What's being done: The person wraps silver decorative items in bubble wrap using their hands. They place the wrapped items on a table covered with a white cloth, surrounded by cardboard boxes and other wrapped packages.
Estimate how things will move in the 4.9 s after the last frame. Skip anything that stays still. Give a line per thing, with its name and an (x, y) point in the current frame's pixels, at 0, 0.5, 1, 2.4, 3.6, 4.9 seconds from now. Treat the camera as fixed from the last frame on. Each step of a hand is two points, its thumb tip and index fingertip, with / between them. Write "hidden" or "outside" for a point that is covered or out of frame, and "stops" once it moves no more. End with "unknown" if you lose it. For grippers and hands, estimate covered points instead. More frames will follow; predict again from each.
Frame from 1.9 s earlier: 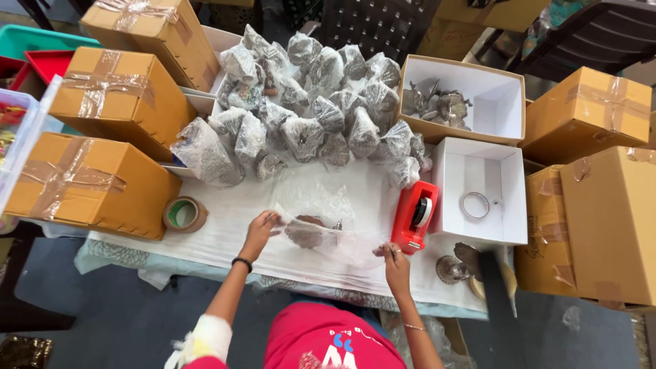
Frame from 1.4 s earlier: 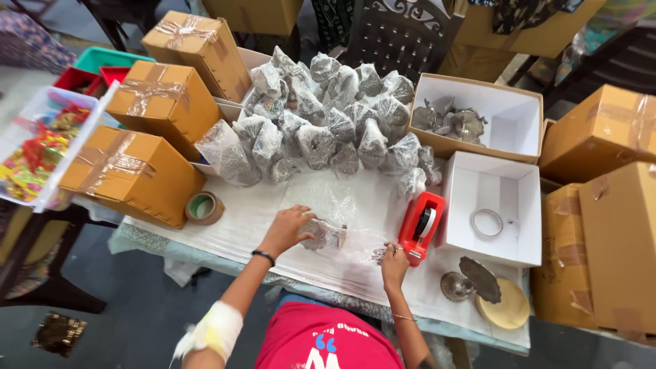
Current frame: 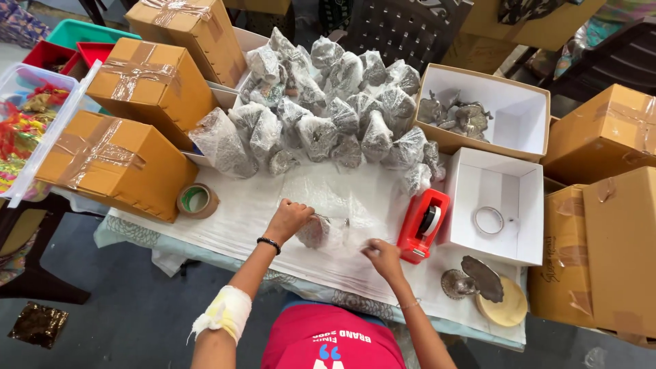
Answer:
clear bubble wrap sheet: (328, 215) (325, 214) (318, 205) (316, 232) (329, 230) (328, 229)
left hand: (315, 219)/(310, 214) (317, 232)/(317, 215) (319, 218)/(316, 218) (302, 225)/(310, 223) (311, 226)/(315, 230) (318, 224)/(324, 226)
right hand: (361, 253)/(365, 245) (361, 251)/(364, 250) (356, 222)/(366, 209) (334, 230)/(325, 230) (420, 247)/(420, 245) (321, 229)/(318, 234)

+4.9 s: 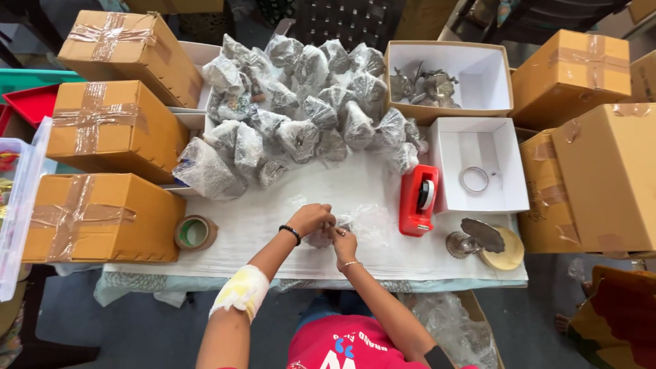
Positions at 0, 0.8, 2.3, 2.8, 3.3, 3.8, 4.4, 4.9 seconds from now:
silver pedestal dish: (324, 234) (318, 232) (333, 208) stops
clear bubble wrap sheet: (334, 225) (320, 228) (340, 213) (341, 218) (346, 221) (346, 222) (339, 220) (334, 216)
left hand: (324, 224)/(330, 224) (307, 228)/(313, 216) (368, 271)/(367, 267) (367, 277)/(367, 275) (372, 292)/(376, 289) (378, 273)/(378, 272) (321, 268)/(337, 254) (332, 257)/(334, 252)
right hand: (327, 227)/(325, 232) (336, 229)/(334, 212) (383, 274)/(380, 270) (379, 281)/(384, 264) (387, 259)/(395, 256) (382, 277)/(380, 272) (373, 247)/(357, 248) (358, 242)/(352, 241)

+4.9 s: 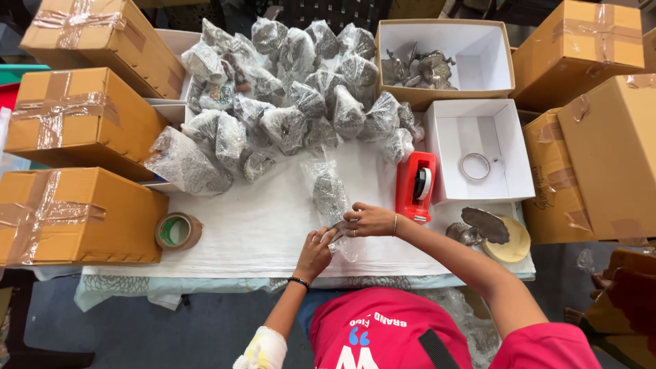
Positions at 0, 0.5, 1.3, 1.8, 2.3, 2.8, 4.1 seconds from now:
clear bubble wrap sheet: (330, 206) (329, 197) (327, 199) (326, 194) (333, 189) (340, 195) (344, 195)
left hand: (330, 248)/(332, 243) (338, 235)/(337, 230) (340, 248)/(335, 233) (329, 232)/(322, 228) (334, 228)/(329, 220) (339, 228)/(339, 218) (339, 225)/(338, 218)
right hand: (355, 232)/(349, 231) (355, 227)/(349, 225) (347, 233)/(341, 232) (340, 232)/(339, 225) (333, 219)/(343, 216) (426, 210)/(432, 208) (423, 224)/(428, 225)

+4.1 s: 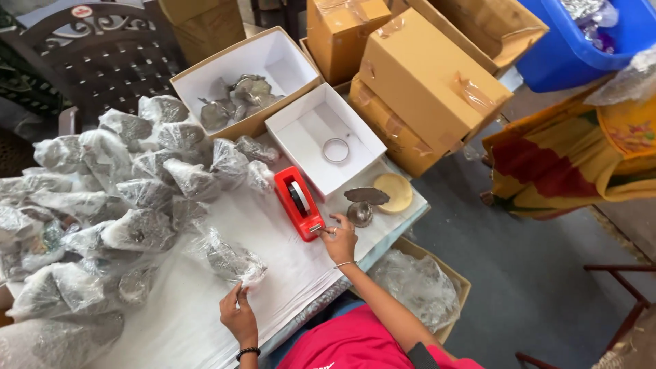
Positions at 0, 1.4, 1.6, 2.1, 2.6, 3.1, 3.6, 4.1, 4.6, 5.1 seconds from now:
silver pedestal dish: (232, 262) (225, 258) (225, 260) (217, 265) (221, 266) (208, 270) (206, 265) (212, 260) (221, 269) (220, 270)
clear bubble wrap sheet: (230, 259) (216, 252) (217, 255) (213, 262) (223, 268) (207, 269) (204, 264) (212, 259) (219, 268) (218, 269)
left hand: (245, 288)/(241, 282) (252, 279)/(248, 271) (253, 281)/(248, 275) (238, 284)/(224, 280) (243, 304)/(220, 291) (243, 298)/(242, 288) (230, 281)/(228, 278) (245, 289)/(236, 277) (253, 290)/(244, 277) (254, 290)/(245, 279)
right hand: (318, 232)/(323, 229) (257, 267)/(264, 249) (254, 265)/(273, 227) (250, 256)/(246, 243) (281, 249)/(275, 243) (313, 222)/(310, 226) (315, 232)/(312, 237) (332, 251)/(343, 241) (259, 270)/(268, 253) (253, 253)/(261, 234)

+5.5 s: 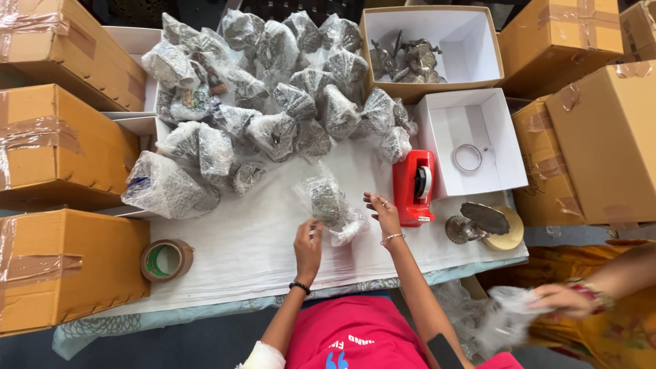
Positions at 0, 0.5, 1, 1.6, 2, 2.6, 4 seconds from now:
silver pedestal dish: (329, 205) (332, 206) (351, 214) (366, 235) (368, 229) (368, 224) (362, 226)
clear bubble wrap sheet: (329, 205) (331, 205) (356, 204) (367, 231) (369, 221) (369, 217) (363, 219)
left hand: (323, 227)/(318, 220) (323, 208)/(318, 209) (349, 224)/(335, 188) (361, 231)/(369, 214) (360, 224)/(358, 205) (372, 201)/(367, 197) (370, 201)/(368, 193)
right hand: (373, 196)/(364, 195) (336, 204)/(349, 187) (367, 212)/(368, 195) (374, 218)/(369, 207) (384, 197)/(379, 192) (380, 193)/(376, 180) (372, 213)/(368, 196)

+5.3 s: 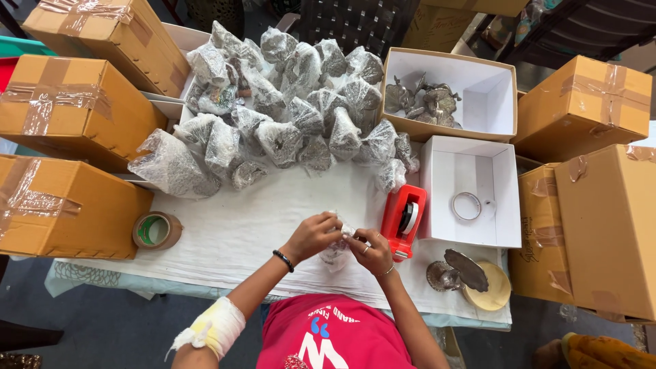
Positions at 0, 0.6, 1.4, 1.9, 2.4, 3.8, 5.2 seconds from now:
silver pedestal dish: (334, 250) (339, 247) (338, 247) (331, 248) (334, 246) (345, 230) (347, 230)
clear bubble wrap sheet: (337, 245) (337, 240) (338, 240) (332, 246) (335, 241) (345, 227) (347, 226)
left hand: (337, 236)/(339, 234) (333, 247)/(331, 235) (326, 254)/(329, 235) (309, 246)/(331, 231) (330, 211)/(337, 184) (338, 247)/(345, 237) (340, 245)/(345, 234)
right hand: (350, 240)/(345, 235) (347, 244)/(349, 234) (356, 239)/(361, 233) (352, 246)/(357, 242) (356, 245)/(361, 242) (356, 239)/(358, 216) (353, 239)/(357, 240)

